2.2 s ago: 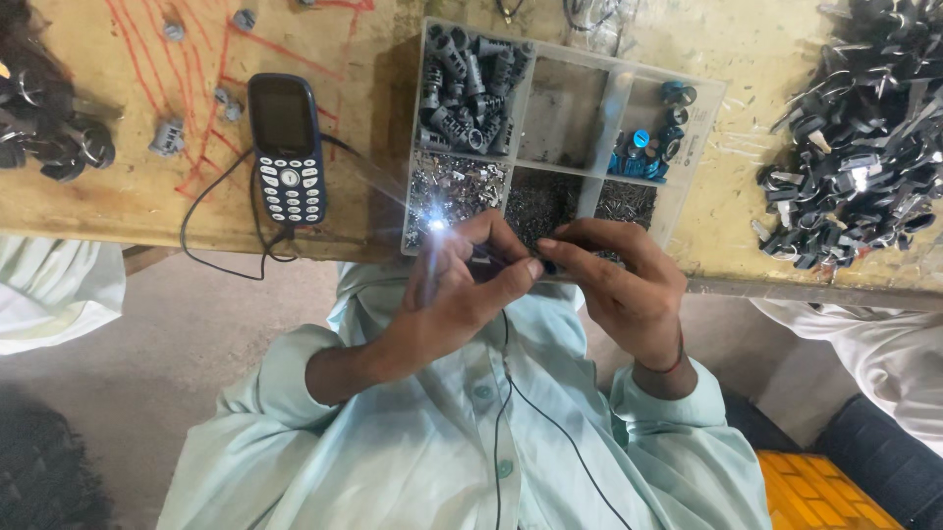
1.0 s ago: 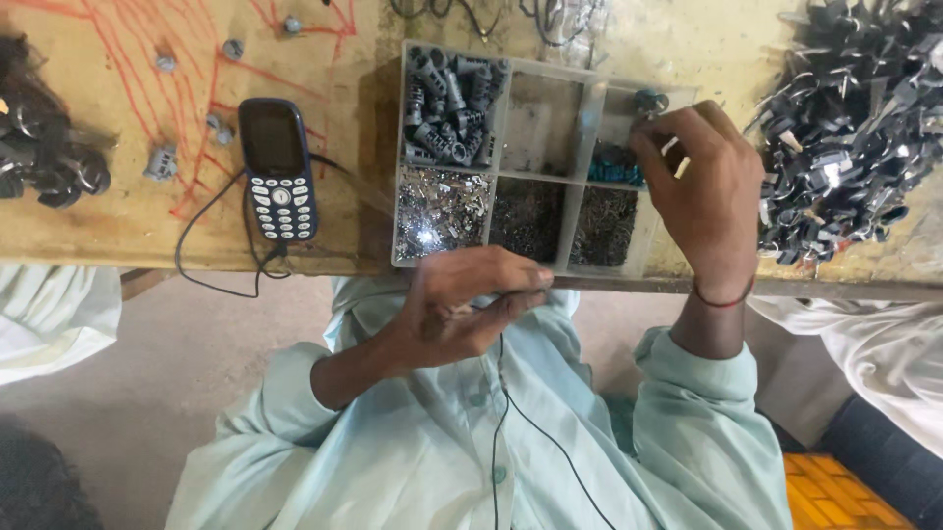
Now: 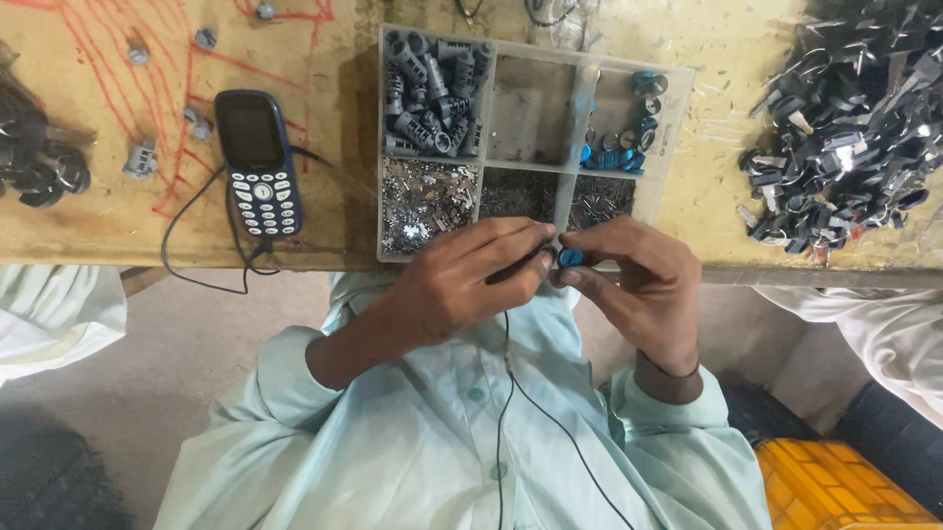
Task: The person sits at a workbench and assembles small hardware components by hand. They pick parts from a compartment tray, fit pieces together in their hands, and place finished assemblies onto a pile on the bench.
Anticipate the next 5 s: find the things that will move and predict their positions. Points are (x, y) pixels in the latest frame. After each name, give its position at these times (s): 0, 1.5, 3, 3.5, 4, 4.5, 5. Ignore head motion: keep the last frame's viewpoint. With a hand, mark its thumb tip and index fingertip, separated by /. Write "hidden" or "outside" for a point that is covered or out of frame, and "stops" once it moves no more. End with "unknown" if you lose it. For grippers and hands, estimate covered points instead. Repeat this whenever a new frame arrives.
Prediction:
grey lock cylinder: (547, 258) (530, 273) (715, 140) stops
blue lock cap: (569, 258) (544, 280) (712, 155) stops
black-headed keys on a ring: hidden (673, 188) (705, 186) stops
left hand: (528, 283)/(535, 266) (535, 293)/(547, 264) (450, 232)/(449, 220) (463, 235)/(463, 219) (529, 237)/(535, 204) (525, 238)/(541, 213) (525, 244)/(529, 215)
right hand: (571, 275)/(576, 243) (652, 211)/(677, 188) (543, 221)/(553, 207) (561, 219)/(563, 214) (566, 231)/(550, 236) (562, 232)/(541, 230) (556, 238)/(563, 226)

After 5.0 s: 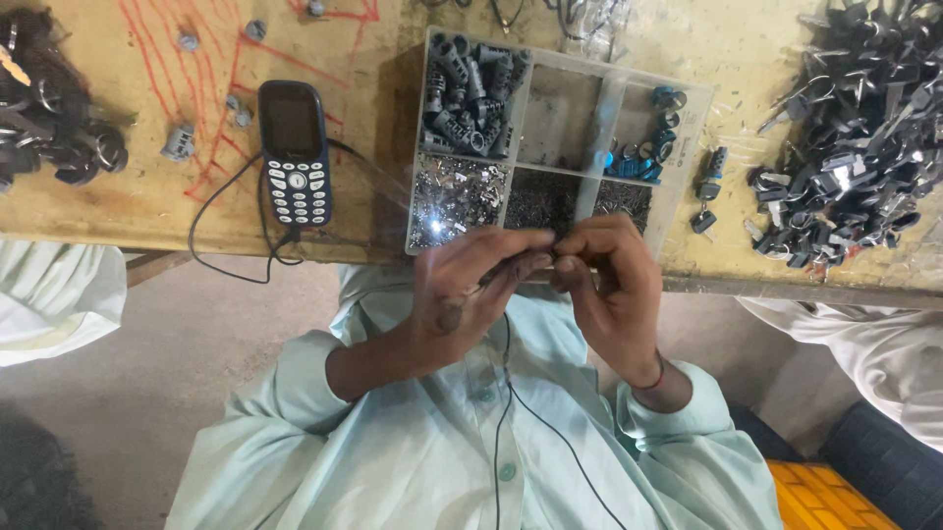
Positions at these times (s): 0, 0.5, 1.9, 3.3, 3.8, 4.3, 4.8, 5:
grey lock cylinder: hidden hidden (567, 268) (556, 284) (543, 262) (549, 262) (554, 262) (558, 271)
blue lock cap: hidden hidden hidden hidden hidden hidden (625, 220) (565, 270)
left hand: (534, 258)/(540, 230) (539, 264)/(541, 256) (534, 295)/(538, 285) (538, 292)/(528, 287) (529, 271)/(532, 254) (540, 302)/(552, 291) (521, 283)/(553, 268) (535, 300)/(550, 281)
right hand: (564, 253)/(570, 243) (607, 249)/(617, 241) (563, 254)/(565, 234) (569, 274)/(555, 258) (551, 273)/(553, 249) (623, 139)/(629, 130) (625, 226)/(634, 212) (576, 282)/(582, 262)

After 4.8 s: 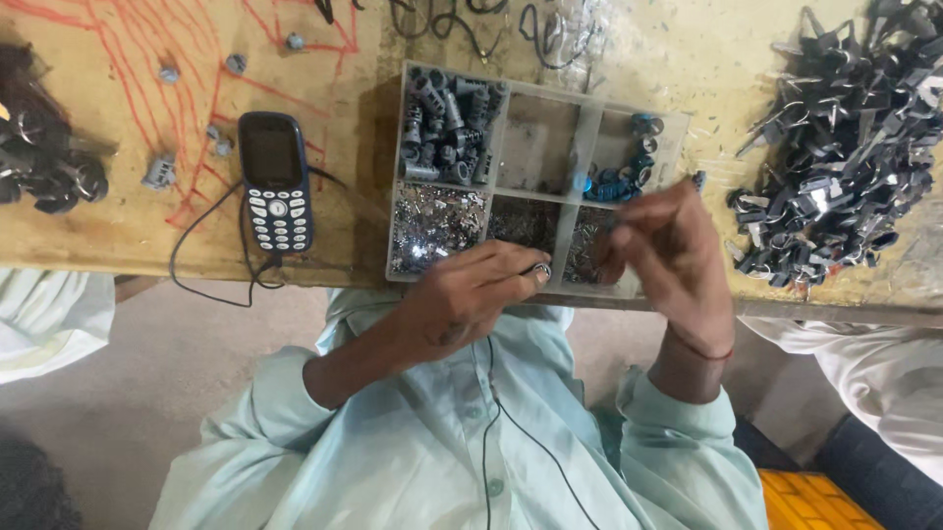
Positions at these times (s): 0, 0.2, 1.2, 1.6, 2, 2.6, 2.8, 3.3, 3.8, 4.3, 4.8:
grey lock cylinder: (698, 180) (698, 180) (691, 184) (529, 259) (549, 246) (536, 238) (491, 231) (491, 229) (509, 222) (538, 361) hidden
blue lock cap: (690, 203) (690, 203) (686, 199) (547, 266) (529, 256) (504, 241) (495, 237) (499, 238) (520, 230) (552, 360) hidden
black-headed keys on a ring: (682, 231) (682, 231) (696, 233) (581, 279) (563, 271) (541, 266) (526, 263) (525, 266) (543, 258) (588, 378) hidden
grey lock cylinder: (539, 272) (543, 282) (534, 296) (526, 297) (539, 284) hidden hidden hidden (522, 281) (615, 412) hidden
blue lock cap: (610, 230) (552, 280) (551, 305) (543, 301) (550, 287) (545, 290) (539, 295) (539, 296) (538, 280) (609, 396) hidden
left hand: (506, 294)/(538, 279) (520, 311)/(534, 292) (540, 311)/(554, 292) (533, 305)/(539, 280) (543, 303)/(539, 265) (536, 309)/(522, 286) (533, 313)/(520, 299) (523, 317)/(510, 295) (526, 304)/(486, 258) (506, 307)/(510, 288) (435, 258)/(435, 245)
right hand: (610, 236)/(619, 222) (563, 292)/(568, 272) (686, 244)/(720, 233) (575, 287)/(637, 279) (531, 301)/(599, 246) (522, 307)/(567, 272) (538, 293)/(563, 276) (516, 315)/(566, 293) (535, 294)/(584, 268) (603, 414)/(573, 341) (519, 260)/(524, 243)

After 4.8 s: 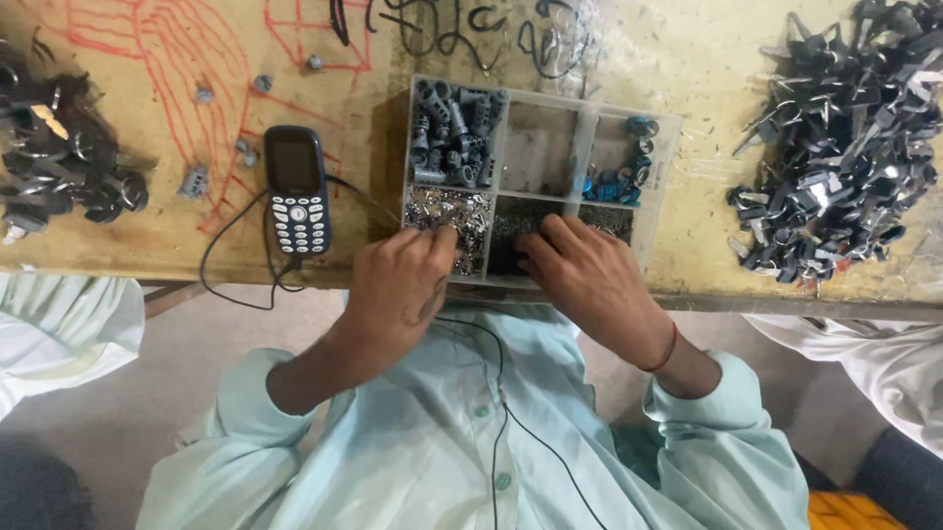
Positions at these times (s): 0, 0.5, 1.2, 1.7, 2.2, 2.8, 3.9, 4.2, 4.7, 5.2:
left hand: (446, 265)/(445, 252) (449, 264)/(447, 244) (452, 255)/(452, 237) (448, 253)/(449, 229) (439, 241)/(446, 228) (442, 250)/(434, 236) (480, 277)/(487, 260) (512, 298)/(526, 278) (516, 291)/(514, 274) (518, 290)/(520, 279)
right hand: (526, 266)/(531, 249) (524, 249)/(529, 235) (539, 253)/(535, 240) (528, 253)/(532, 239) (524, 256)/(527, 240) (523, 257)/(527, 241) (533, 274)/(526, 275) (541, 286)/(529, 288) (535, 284)/(546, 248) (592, 266)/(603, 264)

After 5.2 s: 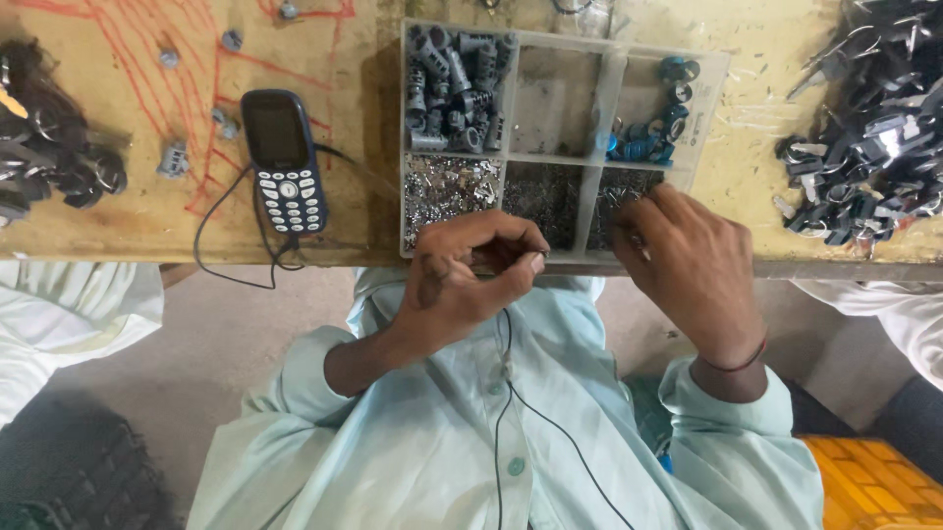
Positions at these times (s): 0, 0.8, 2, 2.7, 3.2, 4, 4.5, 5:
left hand: (535, 260)/(537, 248) (533, 264)/(541, 250) (529, 282)/(535, 276) (534, 262)/(534, 258) (538, 261)/(532, 254) (546, 297)/(537, 253) (550, 280)/(554, 261) (540, 267)/(541, 258)
right hand: (617, 229)/(629, 226) (566, 258)/(572, 259) (504, 115)/(485, 90) (589, 236)/(553, 215) (566, 245)/(553, 223) (563, 256)/(564, 228) (650, 73)/(650, 70) (635, 202)/(625, 189)

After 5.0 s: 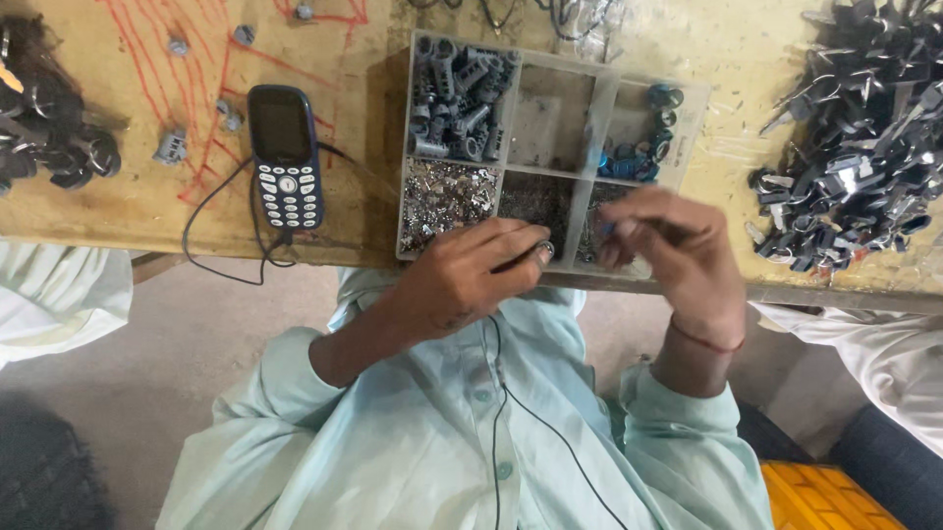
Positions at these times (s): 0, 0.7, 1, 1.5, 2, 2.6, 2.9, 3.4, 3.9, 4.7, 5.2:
grey lock cylinder: (542, 250) (526, 250) (518, 250) (512, 242) (517, 242) (542, 267) (531, 265) (609, 216) (696, 160) stops
blue lock cap: (610, 230) (559, 244) (533, 252) (528, 243) (532, 244) (555, 268) (544, 268) (618, 224) (701, 174) stops
black-headed keys on a ring: hidden hidden hidden (763, 195) (696, 205) (727, 214) (671, 271) (559, 286) (705, 196) stops
left hand: (528, 275)/(529, 266) (545, 296)/(559, 267) (523, 254)/(538, 232) (522, 250)/(532, 224) (530, 254)/(537, 224) (547, 272)/(562, 247) (531, 268)/(550, 242) (544, 296)/(559, 266) (440, 249)/(444, 223) (476, 250)/(482, 233) (521, 254)/(525, 237)
right hand: (620, 219)/(611, 206) (558, 276)/(569, 238) (643, 231)/(655, 222) (756, 205)/(779, 196) (821, 208)/(822, 198) (759, 197)/(719, 200) (655, 270)/(664, 247) (564, 295)/(564, 228) (648, 209)/(649, 197) (541, 241)/(547, 228) (568, 239)/(564, 241)

